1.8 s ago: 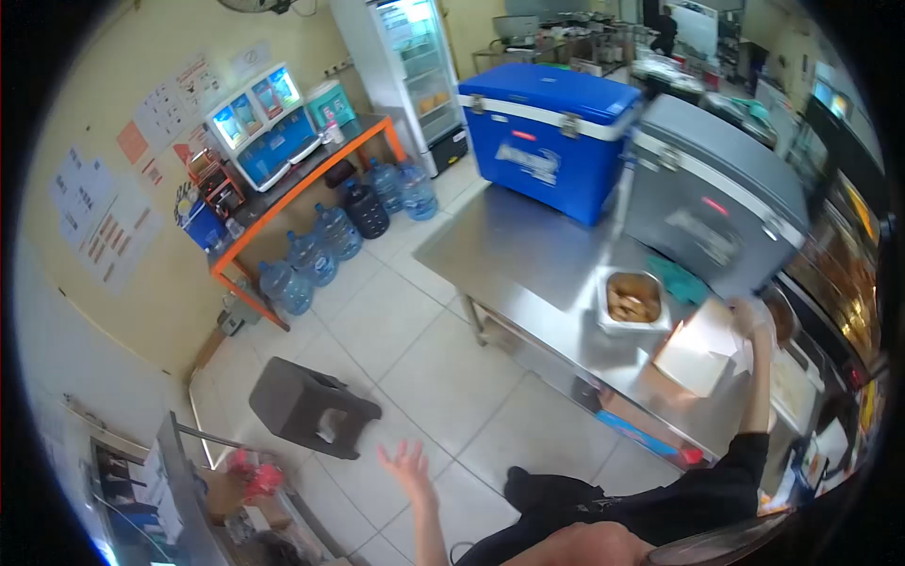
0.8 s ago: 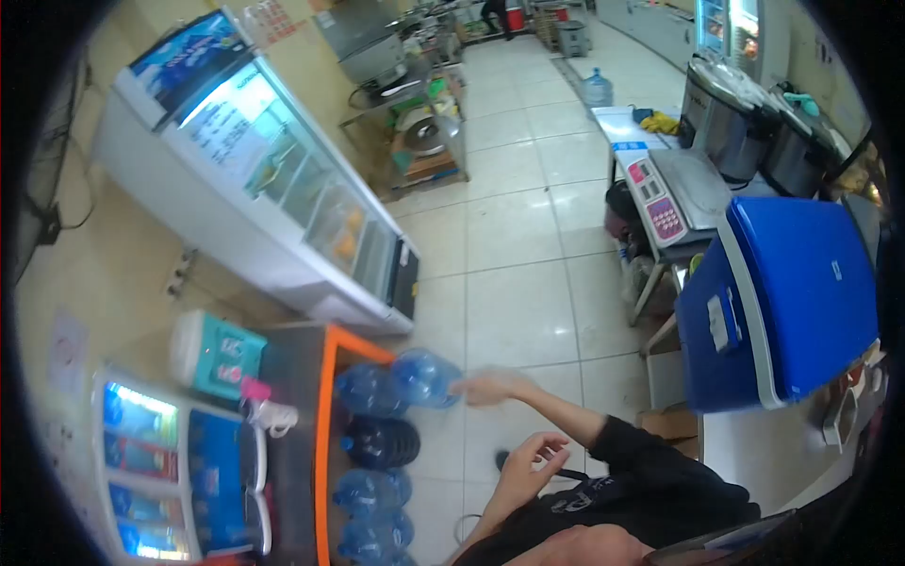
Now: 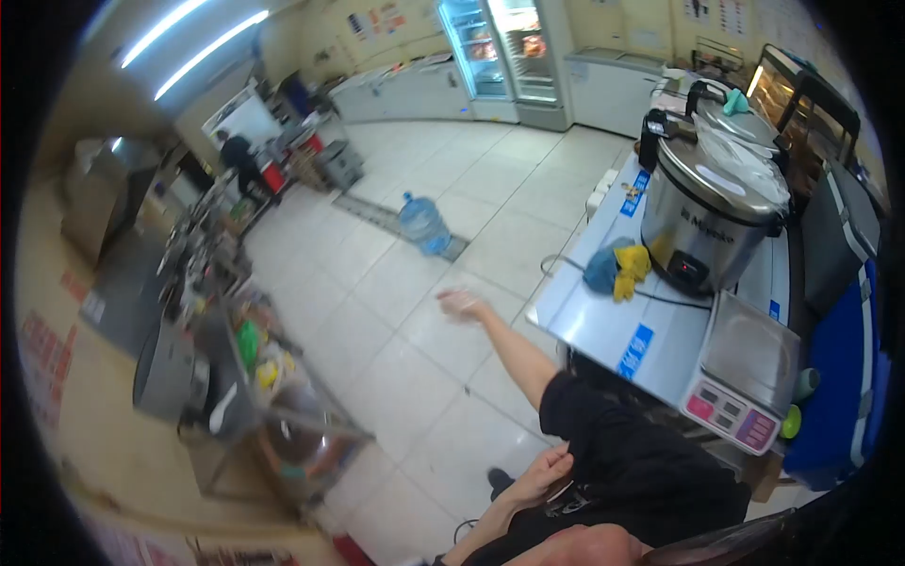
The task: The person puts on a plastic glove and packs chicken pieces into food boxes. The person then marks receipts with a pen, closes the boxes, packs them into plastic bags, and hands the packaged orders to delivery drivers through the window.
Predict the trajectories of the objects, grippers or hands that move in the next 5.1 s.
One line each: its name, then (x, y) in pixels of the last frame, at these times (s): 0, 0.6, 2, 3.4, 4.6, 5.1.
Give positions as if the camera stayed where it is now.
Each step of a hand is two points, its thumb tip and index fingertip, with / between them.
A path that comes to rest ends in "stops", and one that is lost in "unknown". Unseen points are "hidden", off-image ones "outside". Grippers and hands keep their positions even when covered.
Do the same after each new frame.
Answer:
white paper liner sheet: hidden hidden (679, 71) (683, 71) (671, 45) (670, 44)
left hand: (564, 451)/(588, 446) (462, 177)/(464, 174) (674, 74)/(677, 74) (673, 75)/(675, 75) (668, 47)/(670, 50) (668, 48)/(669, 50)
right hand: (448, 314)/(441, 306) (545, 234)/(546, 230) (682, 73)/(685, 72) (682, 77)/(688, 78) (672, 49)/(676, 51) (673, 47)/(679, 48)

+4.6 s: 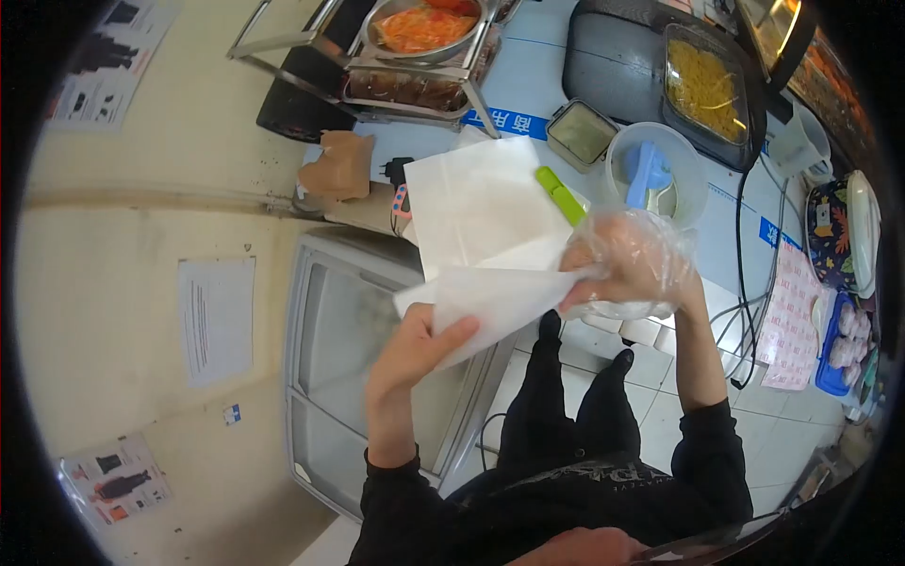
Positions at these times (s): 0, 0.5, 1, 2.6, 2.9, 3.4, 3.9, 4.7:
white paper liner sheet: (488, 304) (542, 332) (546, 381) (806, 529) hidden hidden hidden hidden
left hand: (478, 325)/(474, 295) (523, 334)/(521, 320) (546, 359)/(562, 358) (805, 530)/(803, 522) unknown
right hand: (577, 308)/(574, 276) (568, 299)/(574, 243) (561, 299)/(574, 315) (791, 535)/(805, 510) unknown

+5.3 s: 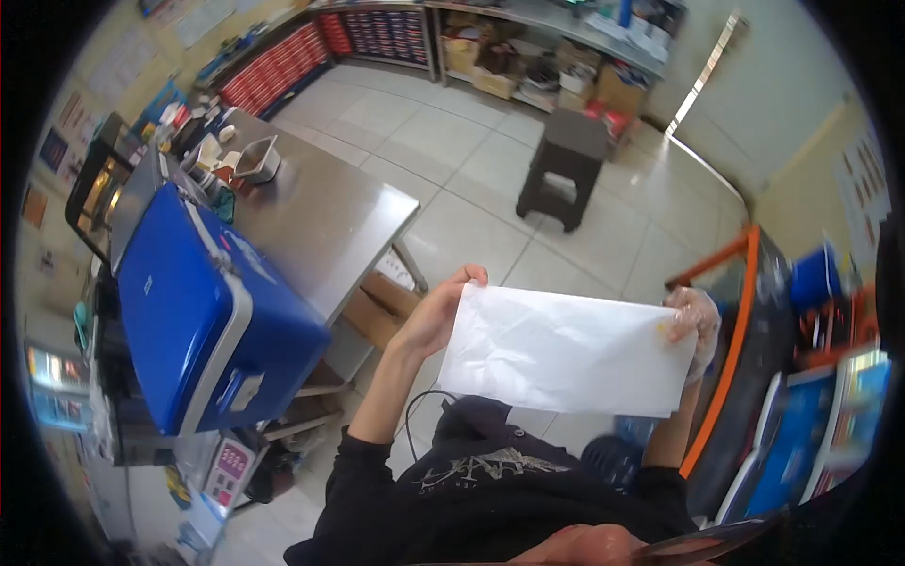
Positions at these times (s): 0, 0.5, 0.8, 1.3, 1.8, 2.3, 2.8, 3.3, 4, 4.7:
white paper liner sheet: (566, 351) (489, 64) (410, 29) (288, 55) (226, 73) (192, 108) (207, 93) (213, 110) (218, 116) (213, 124)
left hand: (468, 278)/(489, 278) (465, 47)/(464, 51) (393, 21)/(391, 24) (268, 60)/(266, 64) (223, 80)/(225, 84) (198, 103)/(197, 106) (203, 105)/(199, 108) (207, 121)/(212, 121) (210, 131)/(213, 131) (218, 126)/(212, 136)
right hand: (679, 322)/(680, 333) (507, 38)/(503, 37) (400, 25)/(403, 29) (302, 43)/(304, 45) (212, 75)/(212, 79) (197, 102)/(195, 109) (195, 96)/(199, 99) (199, 116)/(196, 122) (205, 114)/(207, 122) (215, 121)/(214, 122)

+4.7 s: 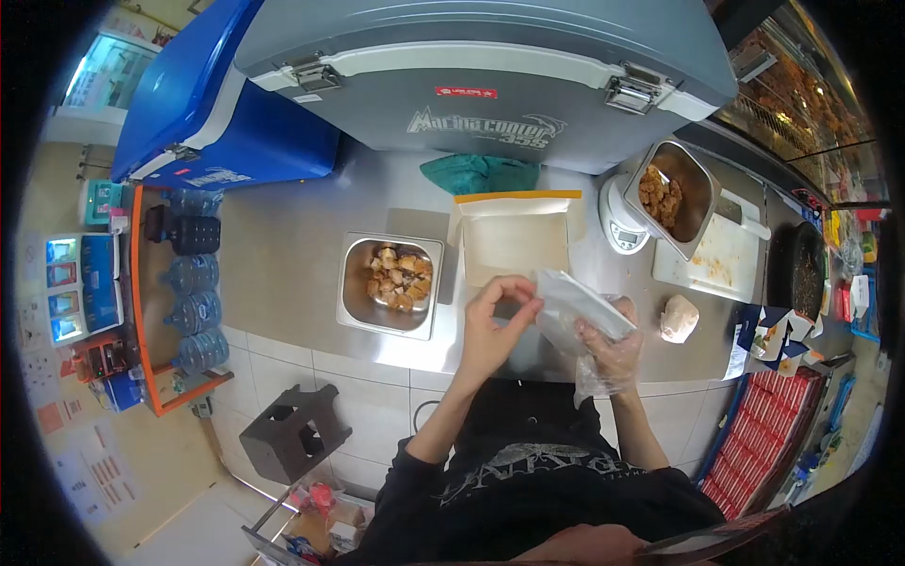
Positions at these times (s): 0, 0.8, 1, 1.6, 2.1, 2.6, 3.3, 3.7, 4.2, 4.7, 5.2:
orange and white cardboard food box: (516, 239) (516, 239) (516, 239) (516, 239) (523, 240) (523, 238) (537, 248) (537, 253) (538, 259) (530, 250) (529, 249)
white paper liner sheet: (577, 311) (478, 344) (492, 351) (521, 261) (522, 239) (522, 239) (529, 250) (529, 254) stops
left hand: (538, 312)/(528, 276) (485, 295)/(489, 283) (499, 305)/(506, 292) (483, 237)/(485, 226) (498, 258)/(506, 229) (508, 272)/(517, 253) (514, 241)/(513, 228) (514, 257)/(510, 230) (509, 268)/(511, 238) (466, 311)/(460, 297) (378, 314)/(372, 307)
right hand: (580, 324)/(598, 320) (537, 361)/(522, 328) (515, 330)/(516, 306) (545, 247)/(549, 240) (549, 228)/(542, 216) (525, 241)/(538, 227) (545, 240)/(546, 232) (524, 251)/(537, 254) (550, 268)/(547, 263) (547, 271)/(543, 259) (405, 304)/(404, 277)

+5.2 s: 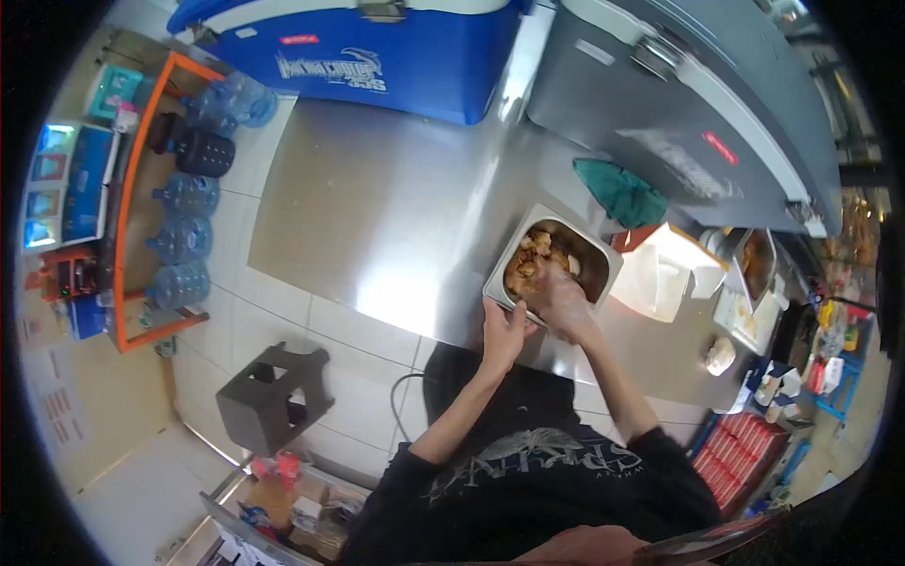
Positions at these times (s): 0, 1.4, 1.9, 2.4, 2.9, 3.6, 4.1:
square stainless steel pan: (554, 269) (533, 272) (529, 273) (531, 273) (537, 287) (537, 295) (599, 282)
sauced chicken pieces: (537, 263) (530, 280) (524, 271) (529, 265) (529, 285) (523, 291) (598, 280)
left hand: (521, 302)/(506, 290) (501, 283)/(489, 274) (504, 302)/(488, 284) (500, 302)/(486, 277) (501, 310)/(491, 285) (507, 322)/(496, 299) (563, 315)/(549, 289)
right hand: (542, 295)/(545, 265) (528, 285)/(536, 266) (518, 290)/(523, 266) (518, 300)/(519, 275) (539, 306)/(541, 274) (514, 329)/(501, 299) (588, 305)/(595, 278)

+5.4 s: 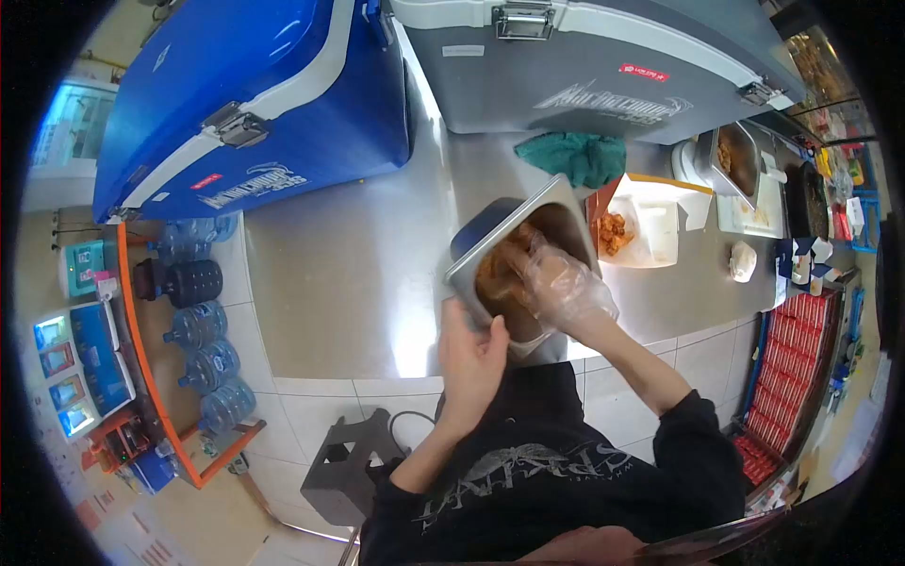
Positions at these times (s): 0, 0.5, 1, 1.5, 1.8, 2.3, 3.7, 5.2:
square stainless steel pan: (523, 266) (557, 276) (540, 259) (568, 260) (541, 273) (525, 274) stops
left hand: (505, 320)/(479, 299) (531, 326)/(509, 303) (517, 298)/(496, 282) (556, 316)/(533, 298) (520, 324)/(498, 303) (583, 368)/(517, 321) unknown
right hand: (518, 288)/(505, 256) (553, 278)/(540, 251) (633, 235)/(628, 218) (544, 294)/(545, 270) (597, 261)/(591, 249) (581, 271)/(580, 238) (876, 223)/(877, 216) unknown

